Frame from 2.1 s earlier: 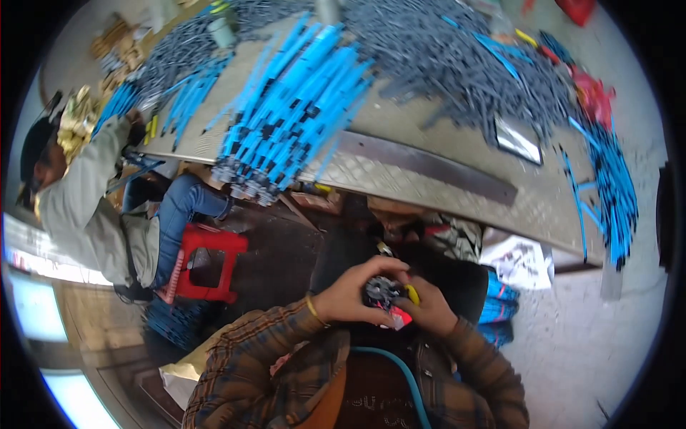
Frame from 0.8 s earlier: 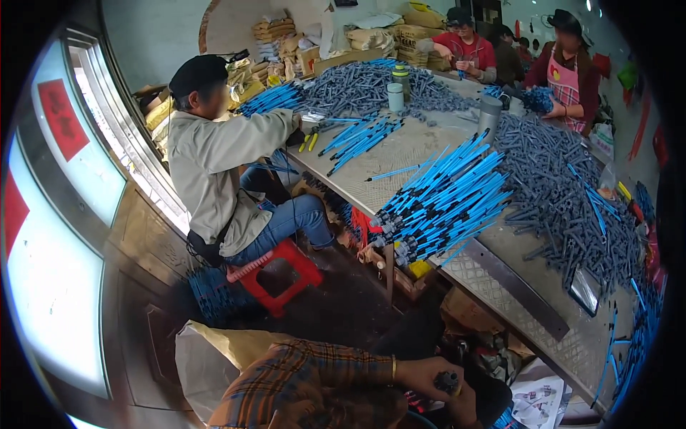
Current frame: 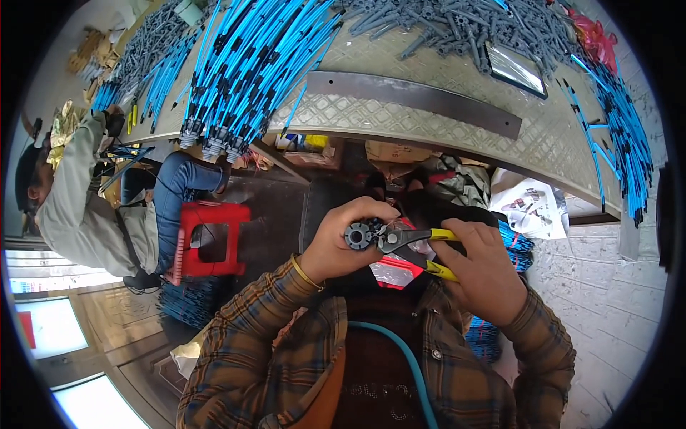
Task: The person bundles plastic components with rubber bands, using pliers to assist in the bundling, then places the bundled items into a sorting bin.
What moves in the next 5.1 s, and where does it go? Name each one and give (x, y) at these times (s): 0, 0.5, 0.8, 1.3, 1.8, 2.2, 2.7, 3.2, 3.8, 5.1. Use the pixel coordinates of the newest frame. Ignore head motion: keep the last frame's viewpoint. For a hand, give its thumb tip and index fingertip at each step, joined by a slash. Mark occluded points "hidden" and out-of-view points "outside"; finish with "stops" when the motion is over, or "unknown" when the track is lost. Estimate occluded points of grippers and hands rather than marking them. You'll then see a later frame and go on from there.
yellow-handled pliers: (420, 248) (425, 230) (437, 221) (448, 246) (442, 252) (428, 253) (445, 256) (461, 251) (447, 279) (457, 256)
bundle of blue and black ribs: (362, 235) (376, 202) (385, 196) (389, 226) (387, 226) (387, 221) (398, 225) (406, 224) (406, 233) (409, 230)
left hand: (386, 249)/(390, 219) (396, 211)/(391, 194) (400, 204)/(394, 191) (403, 247)/(411, 226) (405, 246)/(410, 224) (402, 242)/(404, 225) (411, 259)/(421, 235) (418, 257)/(429, 233) (415, 263)/(429, 240) (420, 258)/(431, 235)
right hand: (450, 274)/(440, 243) (448, 267)/(448, 249) (462, 252)/(460, 234) (459, 274)/(448, 261) (448, 282)/(444, 267) (418, 266)/(414, 257) (457, 283)/(445, 258) (464, 285)/(454, 254) (453, 298)/(438, 283) (459, 284)/(457, 257)

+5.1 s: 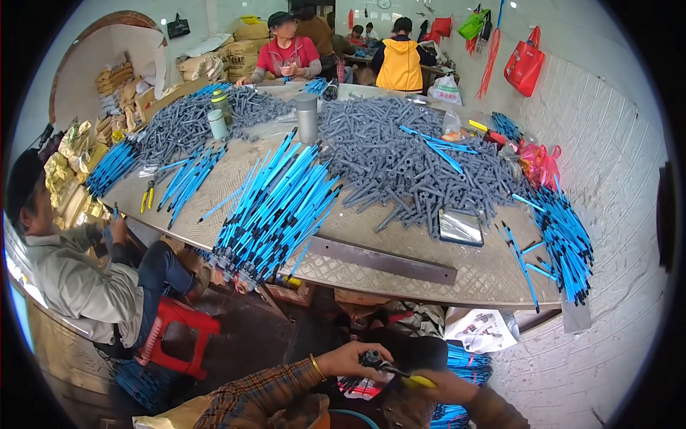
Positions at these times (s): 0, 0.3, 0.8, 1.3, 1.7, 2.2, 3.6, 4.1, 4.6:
yellow-handled pliers: (409, 378) (404, 395) (388, 397) (398, 394) (394, 391) (395, 386) (447, 346) (504, 278) (505, 280)
bundle of blue and black ribs: (371, 359) (372, 368) (363, 366) (360, 370) (360, 365) (362, 365) (364, 363) (417, 372) (352, 336)
left hand: (379, 378)/(388, 362) (376, 387)/(387, 370) (369, 391)/(383, 367) (369, 394)/(379, 379) (371, 387)/(377, 376) (371, 383)/(375, 373) (380, 366)/(392, 344) (416, 383)/(435, 365) (350, 321)/(352, 304)
right hand: (413, 397)/(410, 378) (408, 412)/(400, 392) (402, 406)/(393, 413) (410, 400)/(403, 407) (403, 400)/(396, 404) (400, 398)/(400, 394) (443, 358)/(454, 349) (505, 298)/(513, 292) unknown

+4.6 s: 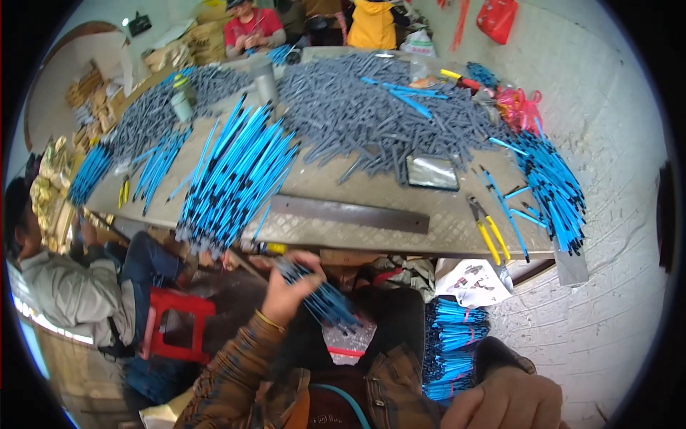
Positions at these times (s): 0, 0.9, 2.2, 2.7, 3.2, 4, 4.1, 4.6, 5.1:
bundle of blue and black ribs: (319, 297) (347, 314) (314, 365) (323, 368) (329, 357) (337, 347) (339, 347) (346, 347) (334, 364)
left hand: (316, 281)/(316, 263) (291, 283)/(304, 290) (312, 347)/(311, 358) (324, 352)/(324, 358) (329, 342)/(330, 349) (339, 288)/(345, 284) (345, 215)/(348, 212) (352, 162)/(346, 156) (326, 332)/(334, 322)

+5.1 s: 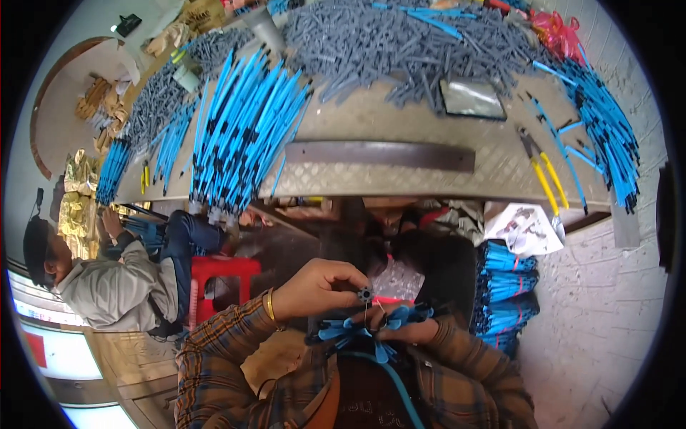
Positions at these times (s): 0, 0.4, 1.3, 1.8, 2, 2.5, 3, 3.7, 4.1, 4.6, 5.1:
bundle of blue and black ribs: (368, 330) (356, 336) (350, 341) (355, 341) (359, 343) (368, 347) (365, 351) (366, 353) (377, 286) (338, 256) (338, 260)
grey notched plastic tube: (362, 293) (356, 321) (350, 337) (352, 334) (355, 333) (362, 339) (360, 347) (366, 354) (379, 293) (338, 260) (341, 267)
left hand: (357, 296)/(366, 285) (349, 323)/(360, 311) (334, 337)/(351, 328) (349, 342)/(359, 319) (353, 345)/(356, 324) (359, 348)/(362, 328) (346, 358)/(355, 333) (353, 349)/(377, 306) (319, 329)/(307, 295) (343, 272)/(333, 249) (347, 276)/(341, 260)
right hand: (376, 337)/(357, 318) (361, 341)/(355, 330) (355, 348)/(361, 336) (359, 343)/(363, 330) (363, 344)/(363, 329) (378, 333)/(369, 327) (368, 344)/(362, 330) (373, 353)/(360, 340) (377, 303)/(375, 287) (344, 274)/(349, 253) (343, 302)/(349, 266)

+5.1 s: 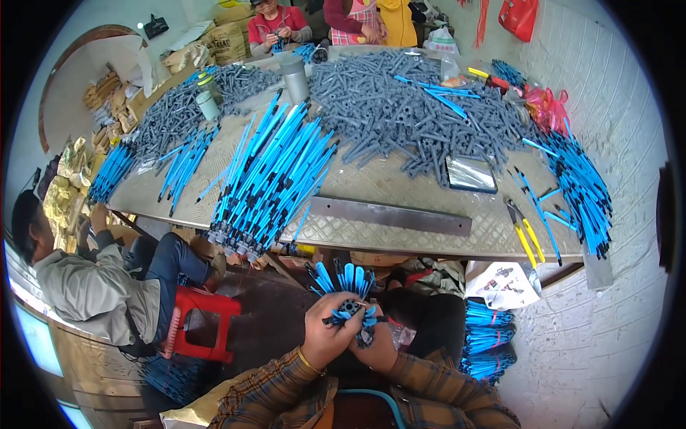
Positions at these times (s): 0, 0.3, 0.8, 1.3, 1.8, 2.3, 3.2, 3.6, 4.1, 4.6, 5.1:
yellow-handled pliers: (523, 230) (523, 230) (523, 230) (523, 230) (523, 230) (521, 218) (415, 326) (416, 324) (416, 363) (414, 353) (410, 347)
bundle of blue and black ribs: (348, 300) (355, 303) (356, 309) (362, 312) (373, 311) (358, 311) (363, 321) (366, 318) (371, 336) (369, 331) (363, 330)
grey notched plastic tube: (350, 307) (354, 308) (353, 314) (359, 320) (367, 319) (354, 323) (359, 329) (362, 327) (367, 343) (367, 338) (360, 336)
left hand: (359, 314)/(355, 300) (364, 311)/(360, 301) (366, 321)/(363, 312) (369, 328)/(366, 313) (378, 327)/(375, 316) (374, 334)/(370, 327) (377, 351)/(383, 321) (380, 350)/(386, 321) (377, 363)/(390, 338) stops
right hand: (346, 340)/(355, 308) (347, 353)/(356, 310) (390, 326)/(374, 301) (380, 328)/(373, 314) (432, 304)/(433, 302) (524, 231)/(531, 230) (444, 344)/(427, 320) (445, 337)/(430, 318) (439, 372)/(408, 378) (432, 372)/(417, 341) (430, 379)/(409, 353)

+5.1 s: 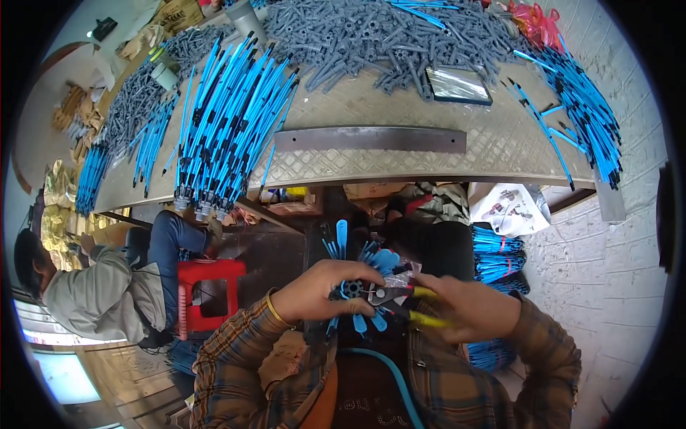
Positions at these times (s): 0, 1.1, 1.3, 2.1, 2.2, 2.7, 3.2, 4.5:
yellow-handled pliers: (408, 302) (419, 312) (418, 314) (419, 303) (420, 301) (540, 165) (530, 154) (530, 154)
bundle of blue and black ribs: (355, 281) (364, 290) (363, 288) (361, 281) (363, 277) (370, 242) (418, 271) (208, 150)
grey notched plastic tube: (353, 289) (360, 297) (360, 295) (357, 287) (358, 283) (359, 254) hidden (211, 186)
right hand: (439, 332)/(414, 300) (440, 321)/(424, 326) (438, 321)/(425, 328) (431, 322)/(436, 307) (431, 320)/(439, 304) (542, 190)/(548, 173) (405, 278)/(393, 252) (202, 110)/(226, 115)

